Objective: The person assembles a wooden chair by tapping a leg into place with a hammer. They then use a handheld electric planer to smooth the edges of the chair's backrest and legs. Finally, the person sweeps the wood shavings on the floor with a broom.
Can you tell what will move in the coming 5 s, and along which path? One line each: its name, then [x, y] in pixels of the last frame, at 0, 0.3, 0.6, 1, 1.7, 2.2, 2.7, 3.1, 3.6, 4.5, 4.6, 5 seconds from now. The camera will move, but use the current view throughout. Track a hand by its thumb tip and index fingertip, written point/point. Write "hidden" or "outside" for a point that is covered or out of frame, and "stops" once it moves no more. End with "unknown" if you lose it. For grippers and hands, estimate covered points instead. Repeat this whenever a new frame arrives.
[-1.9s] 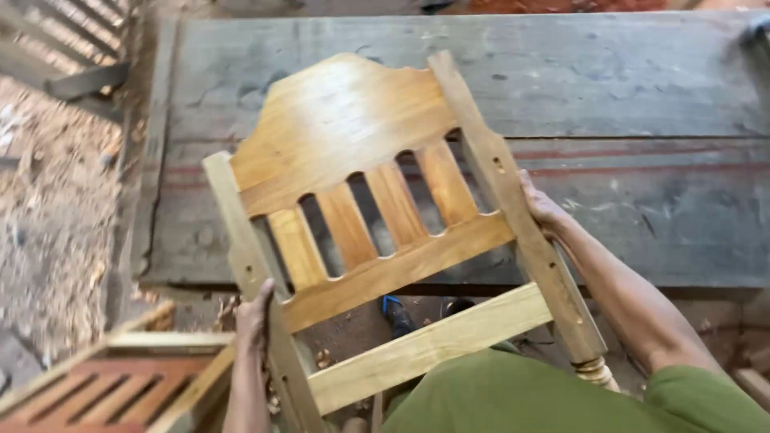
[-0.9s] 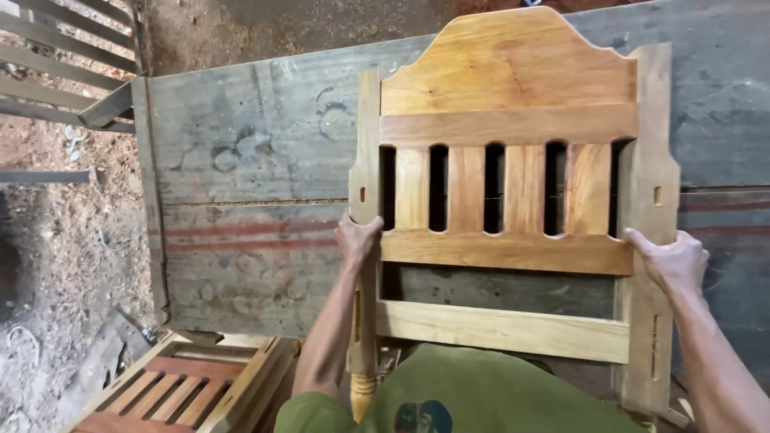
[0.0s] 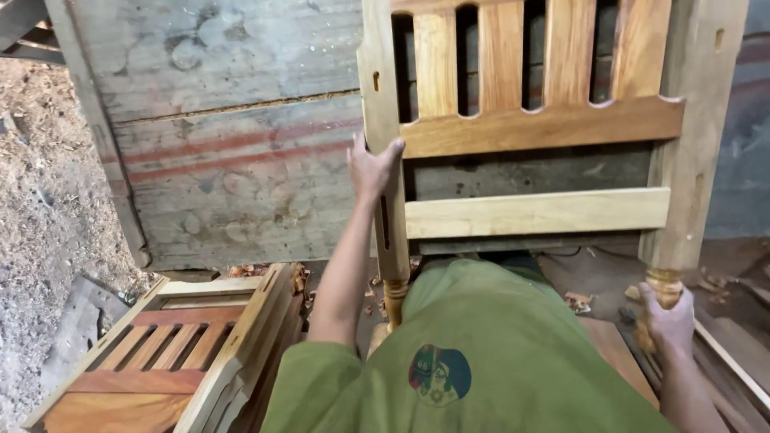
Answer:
wooden chair backrest frame: [535, 96] [540, 102] [524, 91] [511, 90] [538, 99] [528, 101] [527, 100] [536, 99] [539, 99] [538, 90] stops
left hand: [403, 139]/[360, 131] [399, 142]/[374, 126] [395, 217]/[389, 199] [611, 247]/[624, 217] [725, 136]/[704, 86] [734, 22]/outside outside outside [741, 53]/[691, 14] [694, 119]/[740, 71] [693, 120]/[744, 73] [690, 118]/[727, 69]
right hand: [651, 279]/[672, 290] [629, 297]/[653, 295] [627, 292]/[657, 281] [618, 292]/[648, 283] [632, 292]/[652, 282] [630, 293]/[651, 288] [625, 294]/[647, 288] [651, 298]/[658, 276] outside outside outside outside/[761, 61]

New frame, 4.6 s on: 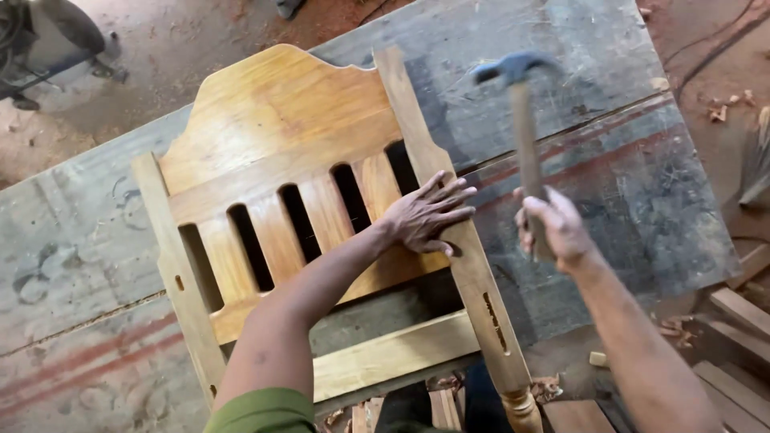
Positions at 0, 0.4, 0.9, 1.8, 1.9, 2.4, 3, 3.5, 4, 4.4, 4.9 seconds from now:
wooden chair backrest frame: [319, 256] [319, 256] [319, 256] [319, 256] [319, 256] [319, 256] [319, 256] [327, 264] [329, 274] [345, 286] [379, 267]
claw hammer: [526, 142] [483, 153] [486, 144] [533, 164] [539, 164] [545, 182] [551, 191] [556, 198] stops
left hand: [453, 258]/[476, 210] [455, 253]/[471, 203] [463, 245]/[472, 200] [445, 173]/[432, 131] [440, 165]/[422, 123] [380, 172]/[345, 143] [206, 224]/[174, 209] [248, 334]/[211, 321] [477, 303]/[438, 273] [479, 283]/[440, 272] [475, 283]/[444, 270]
right hand: [527, 197]/[518, 196] [490, 191]/[481, 200] [490, 189]/[486, 200] [535, 215]/[550, 200] [543, 219]/[560, 202] [555, 233]/[569, 223] [569, 242]/[596, 240] [551, 379]/[569, 365] [528, 413]/[523, 392] outside/[514, 416] outside/[610, 425]

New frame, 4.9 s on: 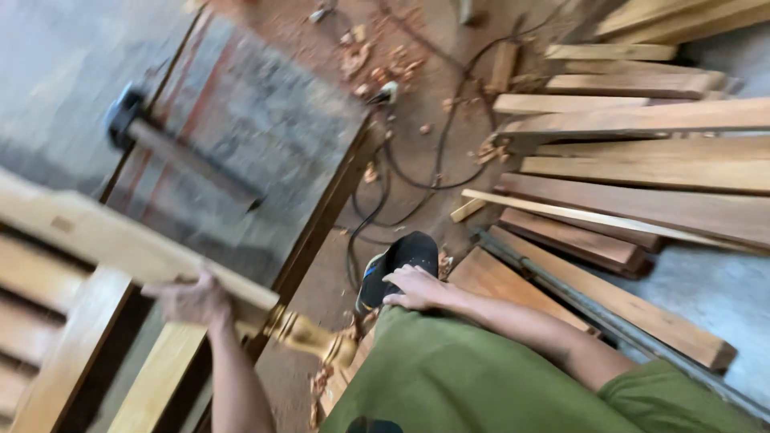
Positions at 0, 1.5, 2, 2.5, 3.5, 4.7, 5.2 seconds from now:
green electric planer: hidden outside outside outside [254, 315] [246, 335] [228, 325]
left hand: [205, 267]/[145, 284] [488, 238]/[485, 257] [524, 212]/[524, 218] [496, 349]/[494, 350] [224, 374]/[206, 362] [27, 309]/outside [22, 310]/outside
right hand: [382, 305]/[383, 286] outside unknown

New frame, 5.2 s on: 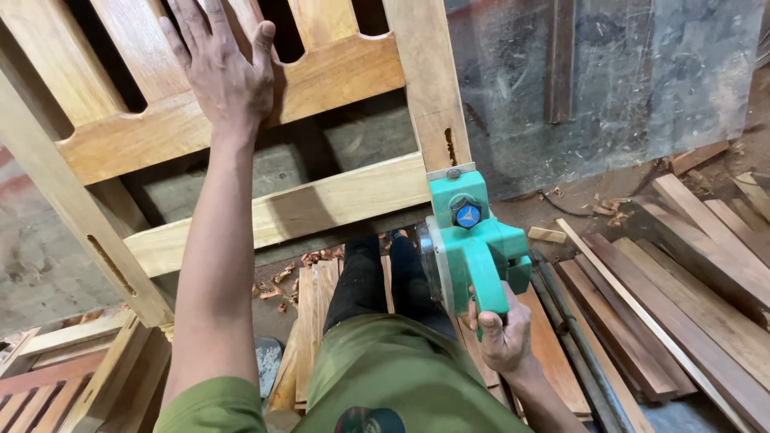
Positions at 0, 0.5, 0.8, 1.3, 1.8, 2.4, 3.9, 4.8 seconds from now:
green electric planer: [478, 253] [470, 217] [463, 193] [453, 139] [445, 90] [434, 29] outside outside
right hand: [485, 316]/[468, 295] [483, 282]/[464, 265] [476, 257]/[458, 242] [464, 197]/[448, 193] [460, 142]/[444, 149] [447, 77]/[434, 100] outside outside

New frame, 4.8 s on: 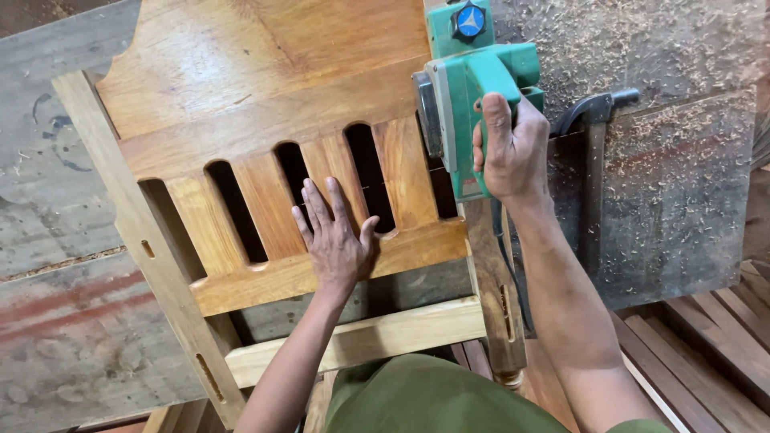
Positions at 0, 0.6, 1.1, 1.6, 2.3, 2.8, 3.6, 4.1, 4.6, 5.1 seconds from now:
green electric planer: [479, 87] [467, 47] [456, 15] [453, 0] outside outside [684, 274] outside outside [583, 426]
left hand: [381, 218]/[330, 180] [376, 217]/[328, 182] [376, 218]/[328, 182] [376, 218]/[328, 182] [375, 219]/[329, 183] [376, 220]/[329, 184] [382, 194]/[345, 158] [465, 110]/[437, 65] [483, 279]/[471, 245] [499, 277]/[477, 234]
right hand: [493, 96]/[474, 119] [480, 41]/[465, 69] outside/[457, 32] outside/[455, 3] outside outside [720, 337]/[700, 333] outside outside outside/[583, 428]

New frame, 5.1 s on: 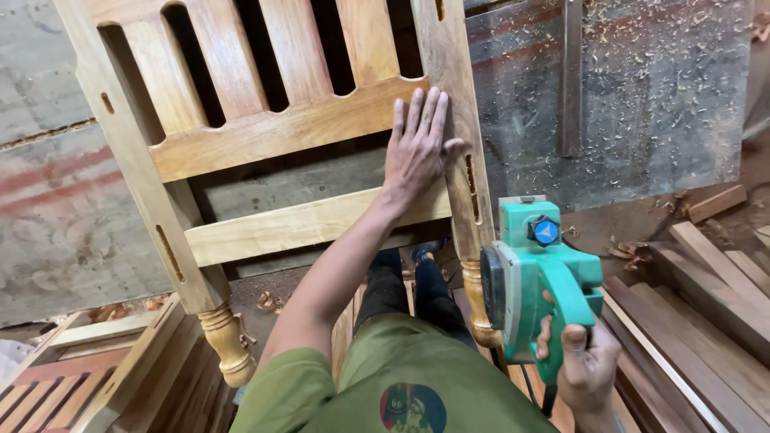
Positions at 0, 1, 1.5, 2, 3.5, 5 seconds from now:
wooden chair backrest frame: [289, 106] [289, 106] [305, 90] [215, 129] outside outside
green electric planer: [544, 286] [557, 330] [482, 369] [418, 401] [184, 372] [183, 335]
left hand: [465, 145]/[443, 98] [427, 265]/[420, 233] [212, 263]/[176, 257] [188, 243]/[154, 215] [171, 190]/[165, 159] [110, 160]/[75, 134]
right hand: [572, 322]/[547, 297] [583, 369]/[560, 334] unknown

